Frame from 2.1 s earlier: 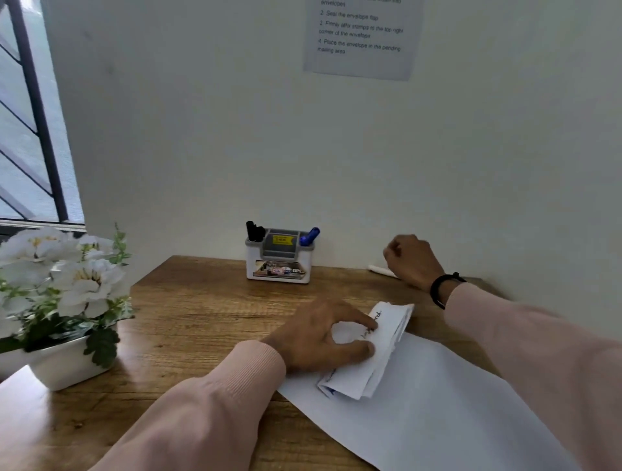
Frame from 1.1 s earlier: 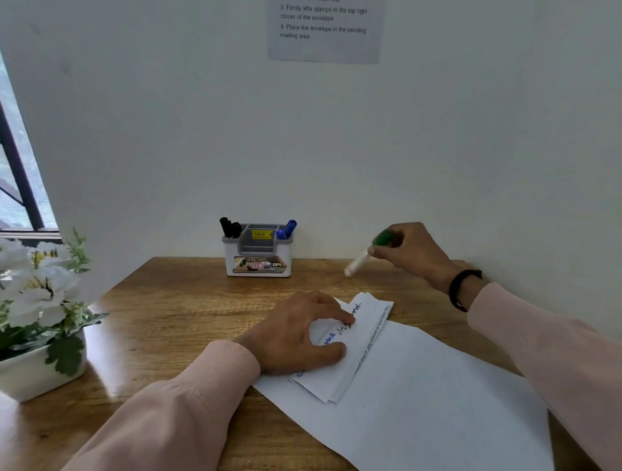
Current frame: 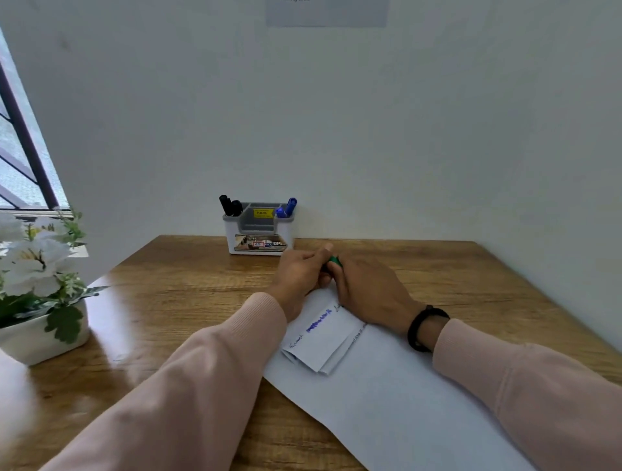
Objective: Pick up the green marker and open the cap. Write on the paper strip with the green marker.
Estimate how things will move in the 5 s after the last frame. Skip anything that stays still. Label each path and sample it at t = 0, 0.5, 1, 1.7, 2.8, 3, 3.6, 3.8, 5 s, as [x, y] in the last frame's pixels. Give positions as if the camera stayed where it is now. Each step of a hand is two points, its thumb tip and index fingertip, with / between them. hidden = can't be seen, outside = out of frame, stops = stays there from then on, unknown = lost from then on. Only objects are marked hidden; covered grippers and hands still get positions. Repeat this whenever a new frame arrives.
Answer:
white marker with green tip: hidden hidden [369, 272] [394, 269] [383, 254] [382, 255] [384, 252] stops
green marker cap: [333, 260] [302, 251] [308, 300] [301, 298] hidden hidden hidden hidden hidden
left hand: [330, 246]/[337, 266] [296, 241]/[309, 247] [351, 326]/[352, 297] [334, 308]/[343, 292] [355, 303]/[350, 281] stops
right hand: [331, 261]/[332, 269] [323, 259]/[341, 285] [366, 255]/[352, 251] [362, 273]/[352, 274] [357, 265]/[368, 274] [356, 269]/[369, 275] [358, 268]/[372, 273] stops

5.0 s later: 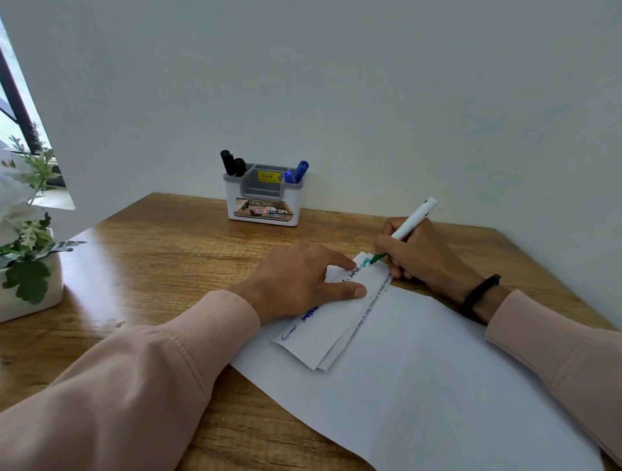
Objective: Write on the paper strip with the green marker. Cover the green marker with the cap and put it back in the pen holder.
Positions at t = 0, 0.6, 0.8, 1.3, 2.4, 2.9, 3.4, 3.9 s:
white marker with green tip: [405, 229] [389, 226] [360, 256] [342, 274] [343, 266] [339, 271] [331, 266] [312, 121]
green marker cap: hidden [301, 241] [289, 246] [304, 235] [310, 240] [312, 245] [315, 224] [346, 101]
folded paper strip with handwriting: [334, 316] [334, 299] [321, 307] [313, 315] [317, 311] [315, 314] [326, 314] [326, 314]
left hand: [365, 285]/[358, 259] [301, 218]/[319, 228] [292, 236]/[306, 218] [300, 222]/[307, 219] [296, 233]/[314, 222] [307, 234]/[328, 232] [305, 206]/[305, 204] [246, 184]/[270, 200]
right hand: [375, 244]/[386, 252] [371, 208]/[359, 211] [341, 246]/[329, 235] [327, 271]/[323, 253] [324, 261]/[326, 254] [319, 262]/[326, 258] [316, 237]/[325, 228] [326, 106]/[349, 94]

